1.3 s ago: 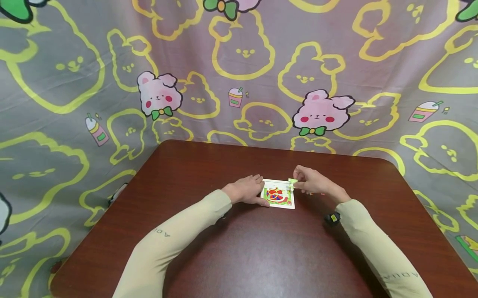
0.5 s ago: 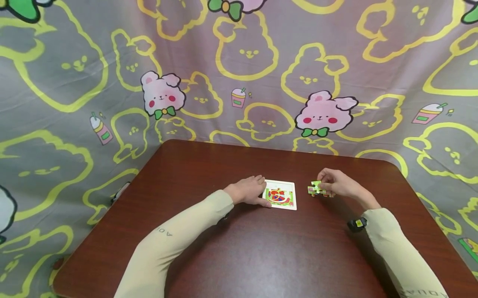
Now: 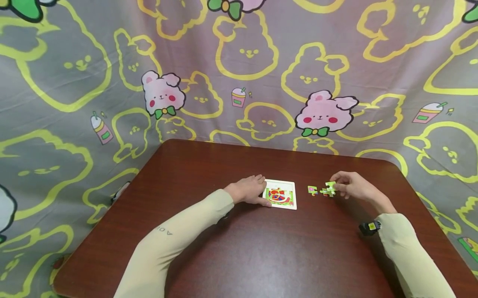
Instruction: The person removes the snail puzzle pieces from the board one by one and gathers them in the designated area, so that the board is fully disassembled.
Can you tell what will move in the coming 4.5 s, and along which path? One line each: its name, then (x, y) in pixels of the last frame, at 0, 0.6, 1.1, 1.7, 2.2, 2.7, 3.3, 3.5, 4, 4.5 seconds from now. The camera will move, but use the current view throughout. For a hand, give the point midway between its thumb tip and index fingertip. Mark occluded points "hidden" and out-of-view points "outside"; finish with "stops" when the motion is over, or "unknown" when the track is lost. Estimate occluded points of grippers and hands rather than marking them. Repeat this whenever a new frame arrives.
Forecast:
light green corner puzzle piece: (330, 187) (340, 192) stops
right hand: (333, 186) (342, 191) (342, 191) (342, 192) (342, 193) (337, 187) (317, 185) (311, 184) (300, 187) (287, 190)

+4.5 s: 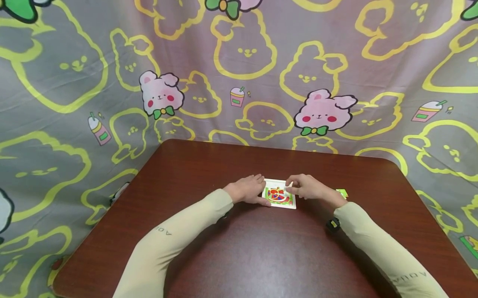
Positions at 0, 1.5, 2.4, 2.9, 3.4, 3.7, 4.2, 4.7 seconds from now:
right hand: (286, 190) (273, 193) (273, 193) (273, 191) (273, 190) (273, 191) (273, 190) (281, 186)

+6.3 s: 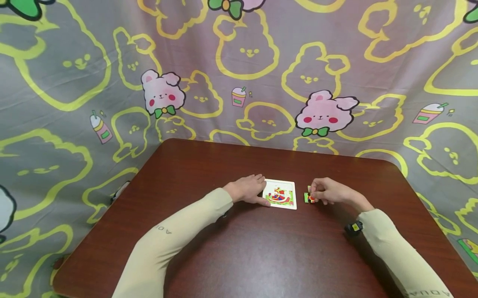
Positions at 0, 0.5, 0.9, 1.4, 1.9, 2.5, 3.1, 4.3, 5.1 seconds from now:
right hand: (313, 196) (318, 198) (318, 198) (317, 198) (318, 199) (316, 195) (302, 191) (284, 193) (282, 194)

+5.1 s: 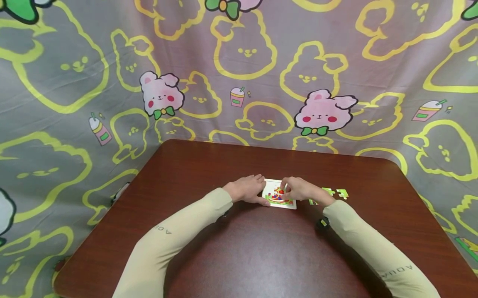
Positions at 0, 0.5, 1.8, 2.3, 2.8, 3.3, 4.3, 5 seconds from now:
red, yellow and purple center puzzle piece: (279, 194) (279, 193) (279, 191) (288, 187) (304, 189) (318, 193) (331, 203) (330, 203)
right hand: (281, 194) (282, 193) (281, 189) (292, 187) (306, 189) (323, 192) (333, 201) (334, 203)

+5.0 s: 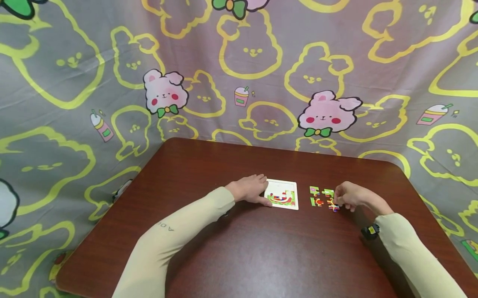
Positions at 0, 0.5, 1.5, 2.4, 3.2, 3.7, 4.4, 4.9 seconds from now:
right hand: (337, 204) (335, 202) (304, 191) (293, 197) stops

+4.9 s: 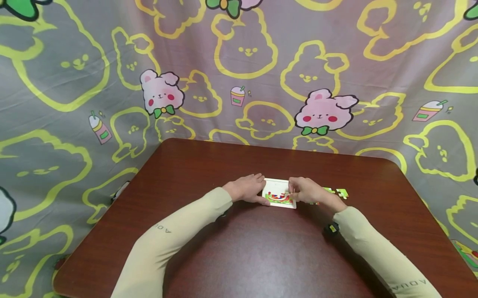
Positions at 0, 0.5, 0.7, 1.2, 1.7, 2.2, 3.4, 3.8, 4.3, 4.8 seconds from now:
white and green edge puzzle piece: (288, 193) (286, 193) (287, 193) (292, 190) (305, 189) (318, 190) (344, 204) stops
right hand: (291, 196) (290, 195) (291, 195) (298, 192) (310, 191) (323, 191) (346, 202) (349, 205) (349, 205) (343, 200)

